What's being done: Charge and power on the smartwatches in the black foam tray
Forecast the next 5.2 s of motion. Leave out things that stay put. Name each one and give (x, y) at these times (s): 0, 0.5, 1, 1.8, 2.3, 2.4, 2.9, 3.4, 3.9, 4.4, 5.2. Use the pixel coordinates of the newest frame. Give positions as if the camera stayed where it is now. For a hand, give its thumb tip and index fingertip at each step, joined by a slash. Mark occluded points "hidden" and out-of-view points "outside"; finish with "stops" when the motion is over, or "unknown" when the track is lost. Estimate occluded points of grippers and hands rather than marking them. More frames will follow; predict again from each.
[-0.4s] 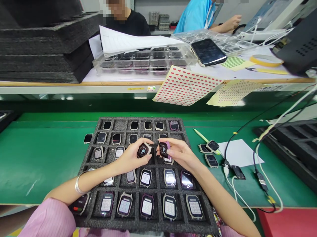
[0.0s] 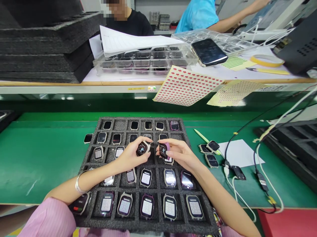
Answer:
silver smartwatch: (142, 149) (142, 150) (141, 148) (147, 145) (147, 146) (147, 147) (148, 152) (148, 153) (143, 165) stops
purple smartwatch: (163, 150) (164, 149) (163, 149) (166, 146) (164, 147) (164, 149) (177, 140) hidden hidden hidden hidden
silver smartwatch: (148, 136) (148, 136) (148, 136) (148, 136) (148, 136) (148, 136) (148, 136) (148, 136) (147, 140) (148, 146) (141, 137)
left hand: (148, 153)/(152, 142) (147, 154)/(151, 145) (148, 151)/(151, 141) (148, 151)/(152, 138) (148, 152)/(152, 139) (149, 153)/(152, 140) (154, 151)/(154, 145) (155, 161)/(155, 144) (152, 138)/(148, 138) (153, 151)/(149, 144) (148, 137)/(149, 132)
right hand: (166, 153)/(159, 141) (167, 152)/(160, 140) (167, 150)/(159, 138) (167, 146)/(161, 133) (163, 157)/(159, 134) (165, 158)/(160, 135) (175, 144)/(174, 132) (161, 138)/(160, 136) (162, 131)/(162, 130) (165, 133)/(159, 123) (166, 134)/(158, 128)

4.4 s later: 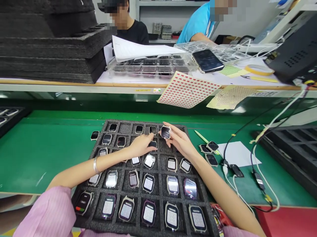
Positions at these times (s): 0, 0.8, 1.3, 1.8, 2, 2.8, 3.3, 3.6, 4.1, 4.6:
silver smartwatch: (153, 143) (148, 133) (149, 139) (146, 137) (147, 139) (146, 139) (146, 136) (146, 138) (146, 138) (149, 137)
left hand: (156, 148)/(153, 142) (154, 133)/(154, 130) (152, 144)/(155, 132) (150, 142)/(153, 132) (151, 144)/(154, 133) (151, 144)/(154, 134) (150, 142)/(154, 131) (150, 145)/(155, 133) (150, 143)/(154, 131) (149, 142)/(153, 131)
right hand: (169, 131)/(163, 122) (170, 131)/(162, 126) (168, 137)/(160, 130) (167, 143)/(161, 133) (167, 142)/(161, 133) (167, 143)/(161, 134) (168, 140)/(162, 131) (168, 140)/(162, 132) (170, 141)/(162, 133) (168, 138)/(162, 131)

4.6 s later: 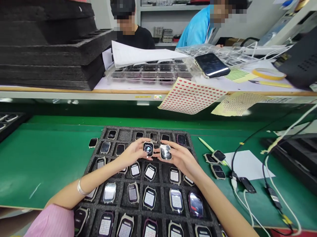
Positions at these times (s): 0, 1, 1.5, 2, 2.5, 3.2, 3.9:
silver smartwatch: (120, 149) (120, 149) (120, 149) (120, 149) (118, 148) (115, 153) (117, 144)
silver smartwatch: hidden hidden hidden (133, 151) (133, 151) (130, 147) (140, 146)
left hand: (148, 154)/(152, 141) (149, 152)/(151, 140) (154, 151)/(154, 144) (158, 161)/(157, 143) (135, 142)/(131, 142) (127, 151)/(123, 153) (130, 144)/(130, 135)
right hand: (169, 149)/(162, 140) (165, 161)/(162, 140) (165, 158)/(162, 147) (169, 153)/(166, 146) (153, 158)/(145, 155) (125, 152)/(127, 150) (141, 144)/(136, 135)

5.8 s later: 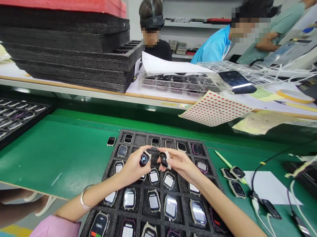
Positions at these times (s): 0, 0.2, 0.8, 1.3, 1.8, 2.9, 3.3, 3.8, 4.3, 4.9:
silver smartwatch: (145, 159) (143, 158) (144, 157) (142, 156) (142, 155) (145, 156) (141, 154) (141, 153) (141, 152) (135, 153)
silver smartwatch: (164, 159) (164, 160) (163, 159) (163, 159) (161, 159) (163, 157) (157, 153) (149, 153) stops
silver smartwatch: (155, 142) (155, 142) (155, 142) (155, 142) (155, 142) (155, 142) (155, 142) (154, 142) (156, 140) (160, 146)
left hand: (149, 161)/(152, 147) (148, 160)/(151, 146) (148, 160)/(151, 146) (146, 159)/(150, 146) (147, 158)/(149, 145) (146, 159)/(151, 147) (145, 156)/(147, 145) (145, 153)/(146, 144) (146, 161)/(144, 140) (125, 148)/(125, 149)
right hand: (167, 159)/(158, 148) (167, 160)/(158, 149) (166, 159)/(157, 148) (164, 161)/(157, 150) (165, 158)/(157, 147) (162, 159)/(158, 147) (155, 160)/(152, 145) (153, 143)/(151, 139) (149, 141)/(150, 141) (162, 145)/(156, 135)

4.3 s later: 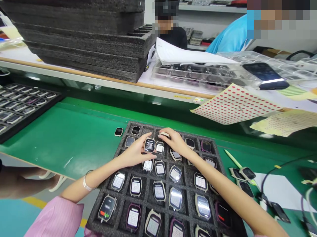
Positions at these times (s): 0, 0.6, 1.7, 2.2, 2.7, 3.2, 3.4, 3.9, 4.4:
silver smartwatch: (150, 145) (143, 146) hidden hidden hidden hidden hidden hidden hidden
silver smartwatch: (164, 135) (170, 141) (168, 144) (167, 147) (169, 146) stops
silver smartwatch: (129, 142) (131, 142) (144, 137) (145, 143) (144, 142) stops
left hand: (155, 154)/(154, 134) (133, 140)/(133, 141) (149, 140)/(150, 129) (150, 146)/(153, 135) (149, 145)/(153, 133) (148, 145)/(152, 133) (149, 144)/(151, 132) (148, 145)/(151, 133) (149, 144)/(150, 130)
right hand: (158, 135)/(159, 135) (173, 140)/(167, 130) (171, 143)/(164, 134) (171, 147)/(163, 137) stops

